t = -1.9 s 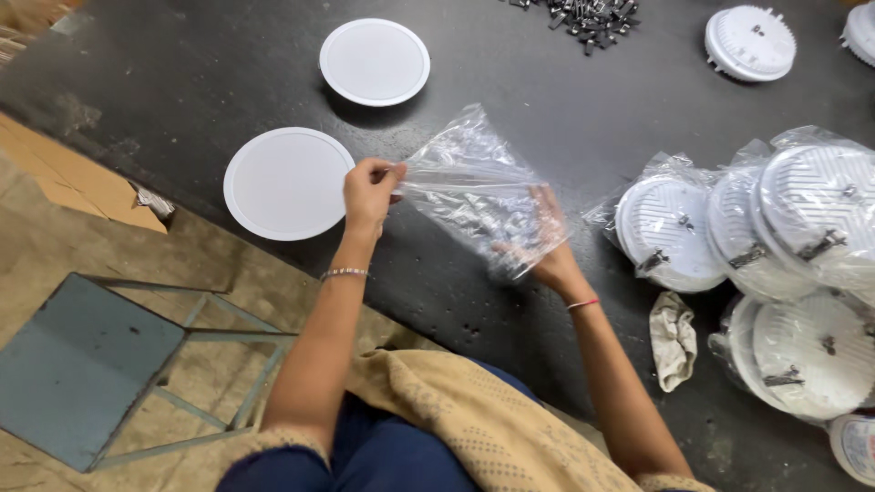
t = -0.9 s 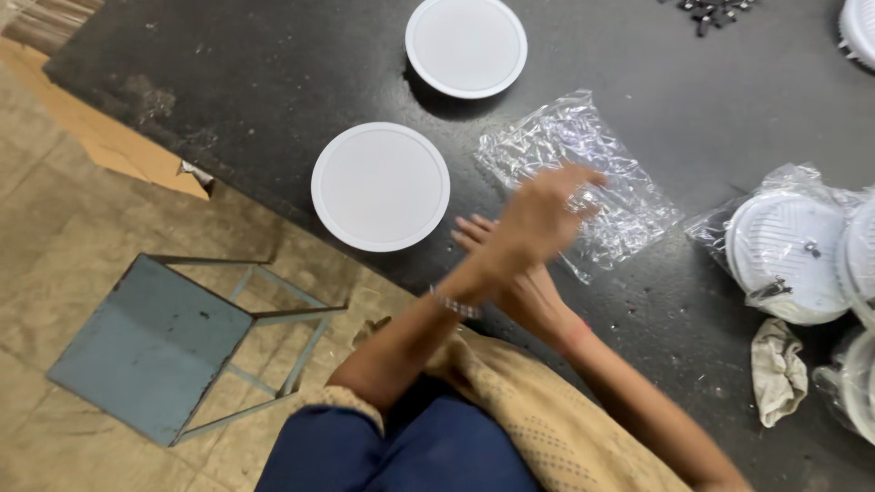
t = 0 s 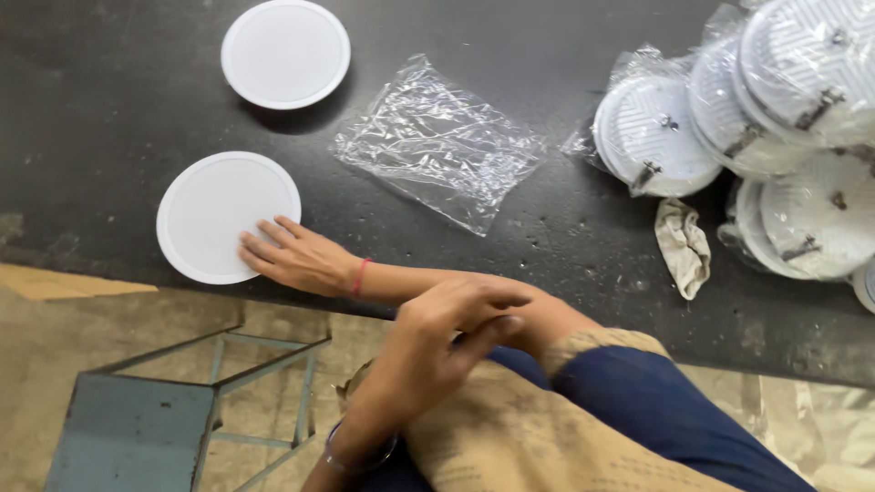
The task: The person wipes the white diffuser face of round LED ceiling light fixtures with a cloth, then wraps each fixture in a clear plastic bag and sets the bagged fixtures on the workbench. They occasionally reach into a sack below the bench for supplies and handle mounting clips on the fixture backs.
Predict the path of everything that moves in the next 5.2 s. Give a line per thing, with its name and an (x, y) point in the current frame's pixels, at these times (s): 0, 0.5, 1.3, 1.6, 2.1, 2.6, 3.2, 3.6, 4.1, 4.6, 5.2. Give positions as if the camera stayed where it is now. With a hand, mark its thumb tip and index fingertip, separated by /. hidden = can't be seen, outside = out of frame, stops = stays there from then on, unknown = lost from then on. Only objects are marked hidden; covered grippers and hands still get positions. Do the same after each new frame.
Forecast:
clear plastic bag: (437, 144) (437, 144) (427, 134) (460, 135) (525, 198) (500, 211) (543, 244) (539, 260) (513, 254) (524, 275) (527, 279)
round white LED fixture: (228, 217) (401, 240) (566, 218) (532, 206) (498, 195) (488, 198) (524, 275) (529, 283) (505, 273) (522, 289) (525, 285)
left hand: (511, 324)/(516, 297) (263, 282)/(246, 282) (485, 188)/(494, 160) (501, 224)/(531, 184) (557, 314)/(598, 260) (480, 228)/(515, 209) (507, 227)/(505, 226) (528, 220)/(519, 203) (608, 303)/(567, 238) (535, 235)/(546, 218) (481, 236)/(515, 222)
right hand: (273, 268)/(246, 247) (466, 177)/(442, 185) (642, 211)/(623, 204) (600, 201)/(580, 196) (560, 200)/(539, 195) (549, 202)/(534, 195) (565, 235)/(540, 221) (543, 244)/(525, 228) (537, 221)/(531, 242) (532, 222)/(531, 248) (531, 258)/(521, 235)

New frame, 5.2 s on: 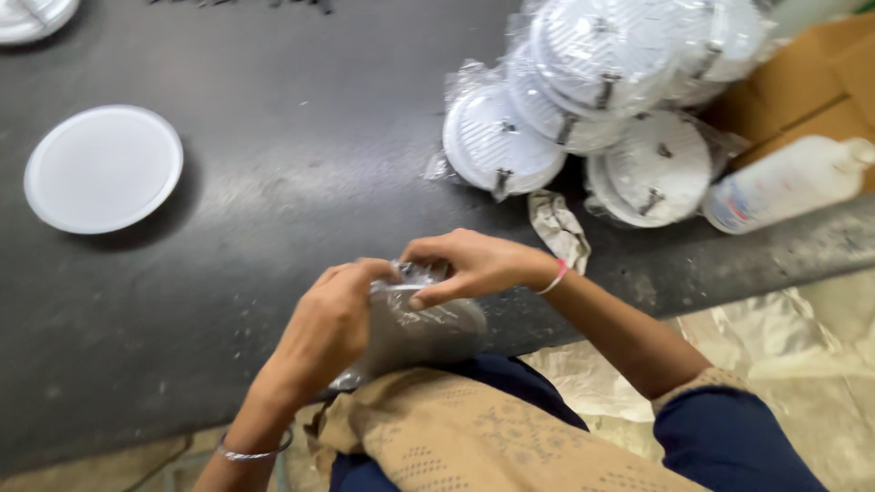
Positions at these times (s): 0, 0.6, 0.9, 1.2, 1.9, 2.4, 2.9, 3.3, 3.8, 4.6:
clear plastic bag: (414, 321) (367, 185) (372, 118) (385, 112) stops
round white LED fixture: (414, 328) (371, 184) (373, 121) (387, 113) stops
clear plastic bag: hidden hidden hidden hidden hidden hidden hidden (730, 336) (387, 270) (318, 279)
left hand: (360, 293)/(388, 269) (206, 385)/(177, 350) (281, 376)/(278, 343) (361, 414)/(367, 392) (493, 423)/(492, 407) (499, 437)/(489, 419) unknown
right hand: (416, 296)/(406, 274) (425, 199)/(428, 198) (401, 162)/(407, 157) (450, 323)/(432, 321) (651, 371)/(656, 381) (631, 330)/(631, 324) (690, 332)/(698, 327) (794, 342)/(809, 328) (483, 233)/(484, 222) (326, 190)/(319, 165)

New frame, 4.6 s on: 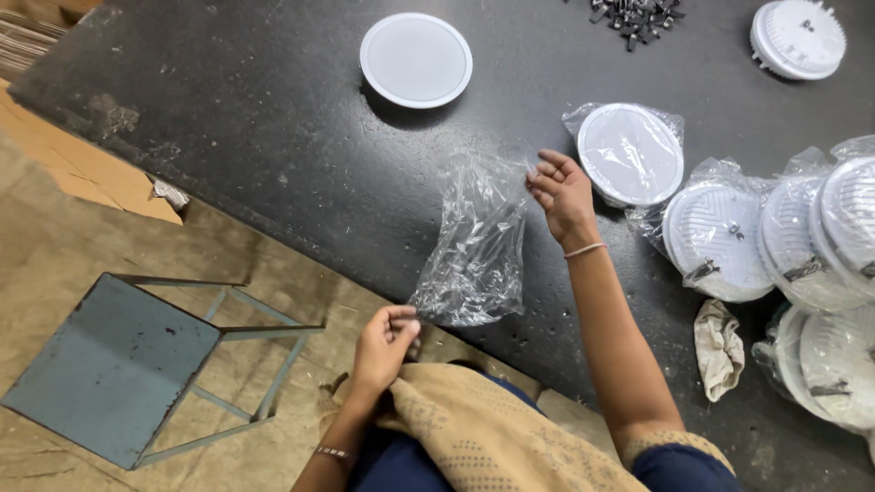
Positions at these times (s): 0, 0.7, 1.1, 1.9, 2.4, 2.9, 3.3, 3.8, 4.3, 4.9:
round white LED fixture: (416, 60) (416, 60) (416, 60) (416, 50) (541, 189) (501, 278) (516, 298) (517, 312) (522, 292) (535, 274)
clear plastic bag: (474, 239) (426, 237) (374, 207) (362, 178) (351, 167) (378, 187) (394, 223) (442, 219) (506, 191) (530, 190)
left hand: (418, 316)/(414, 305) (349, 177)/(351, 183) (285, 173)/(268, 155) (412, 249)/(417, 215) (406, 232)/(407, 207) (456, 216)/(451, 208) (504, 246)/(496, 235) (541, 279)/(547, 253) (559, 286)/(570, 262) (469, 261)/(471, 234)
right hand: (532, 178)/(539, 156) (481, 156)/(485, 137) (451, 262)/(441, 219) (473, 76)/(451, 57) (613, 177)/(597, 177) (567, 275)/(550, 276) (579, 292)/(560, 288) (575, 300)/(556, 297) (576, 297)/(557, 291) (591, 299)/(574, 289)

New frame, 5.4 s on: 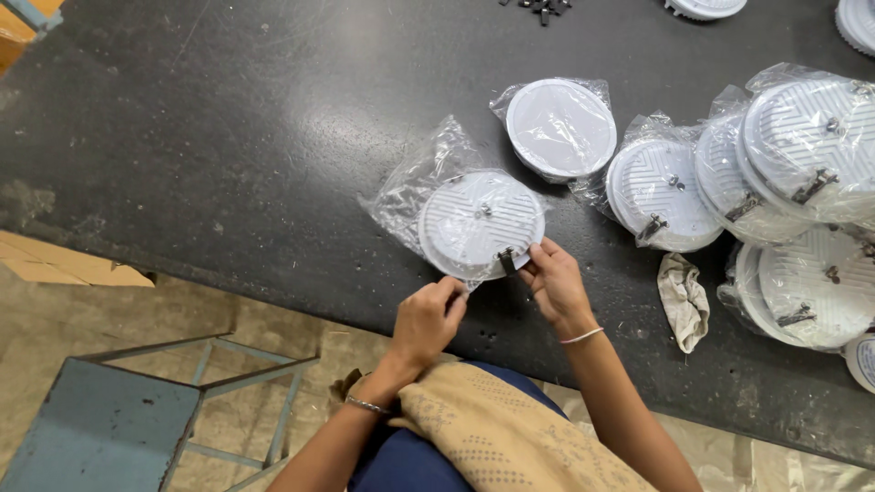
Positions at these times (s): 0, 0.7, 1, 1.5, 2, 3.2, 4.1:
round white LED fixture: (481, 224) (426, 201) (430, 196) (494, 302) (502, 304) (490, 305) (509, 316)
clear plastic bag: (444, 202) (426, 213) (430, 211) (509, 276) (519, 286) (495, 294) (510, 316)
left hand: (455, 288)/(450, 285) (395, 289)/(393, 248) (423, 222)/(443, 189) (483, 251)/(481, 242) (508, 241)/(501, 217) (502, 253)/(505, 237) (433, 263)/(427, 224)
right hand: (535, 244)/(520, 235) (479, 208)/(474, 203) (502, 217)/(487, 218) (535, 257)/(513, 248) (517, 269)/(509, 259) (506, 241)/(504, 269) (530, 314)/(505, 281)

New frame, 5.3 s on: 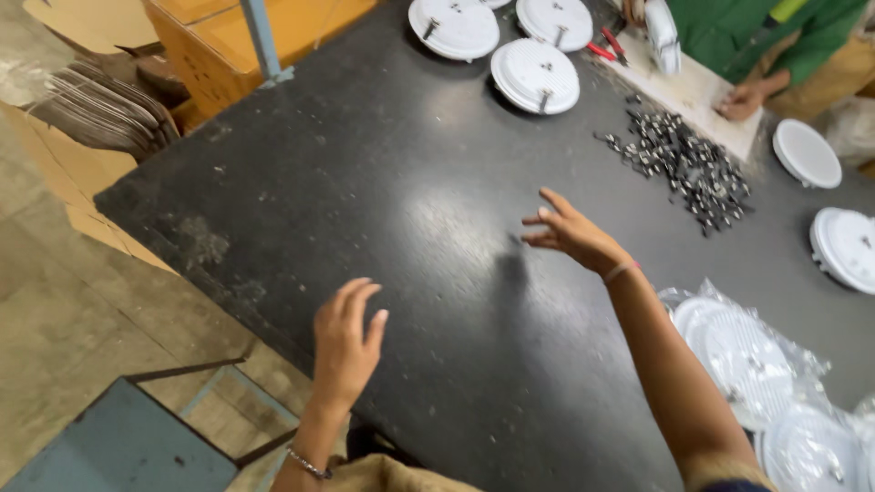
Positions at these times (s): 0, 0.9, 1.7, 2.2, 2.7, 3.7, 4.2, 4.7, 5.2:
round white LED fixture: (535, 72) (534, 86) hidden hidden (565, 406) (652, 487) outside (649, 286) (601, 305)
round white LED fixture: (517, 98) (507, 106) hidden hidden hidden (611, 487) outside stops
round white LED fixture: (454, 23) (454, 23) (456, 21) (456, 22) (431, 67) (492, 374) (455, 392) (480, 215) (440, 261)
round white LED fixture: hidden hidden hidden hidden hidden (547, 338) (530, 393) stops
left hand: (385, 311)/(378, 287) (350, 322)/(339, 300) (446, 33)/(413, 29) (442, 30)/(412, 21) (414, 81)/(381, 68) (444, 418)/(432, 368) (402, 411)/(409, 399) (449, 219)/(464, 210) (454, 319)/(454, 308)
right hand: (543, 209)/(542, 192) (542, 124)/(542, 111) unknown

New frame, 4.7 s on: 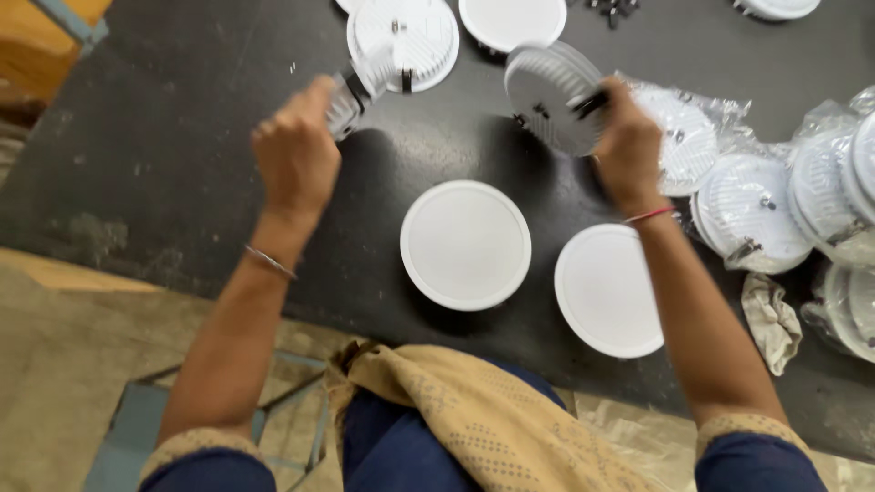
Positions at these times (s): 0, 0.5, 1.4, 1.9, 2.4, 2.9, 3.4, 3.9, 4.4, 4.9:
round white LED fixture: (554, 98) (519, 140) stops
round white LED fixture: (608, 290) (608, 290) (608, 290) (608, 290) (608, 290) (608, 290) (608, 290) (619, 287) (625, 290) (664, 295)
round white LED fixture: (358, 93) (345, 160) stops
round white LED fixture: (403, 38) (403, 38) (419, 35) (415, 59) (514, 120) (514, 120) hidden hidden hidden hidden
crumpled off-white cloth: (771, 323) (771, 323) (771, 323) (771, 323) (771, 323) (762, 340) (729, 345) (563, 241) (631, 286) (598, 305)
left hand: (313, 105)/(325, 90) (381, 208)/(377, 198) (411, 53)/(418, 43) (413, 102)/(426, 95) (492, 244)/(496, 215) (761, 406)/(734, 321) (625, 366)/(613, 346) (570, 331)/(549, 283) (569, 315)/(549, 275) (538, 314)/(524, 284)
right hand: (615, 113)/(603, 88) (540, 191)/(529, 170) (516, 270)/(510, 256) (542, 306)/(536, 289) (719, 346)/(720, 323) (763, 350)/(772, 334) (744, 348)/(746, 329) (599, 276)/(573, 256) (659, 319)/(637, 300) (626, 322)/(614, 295)

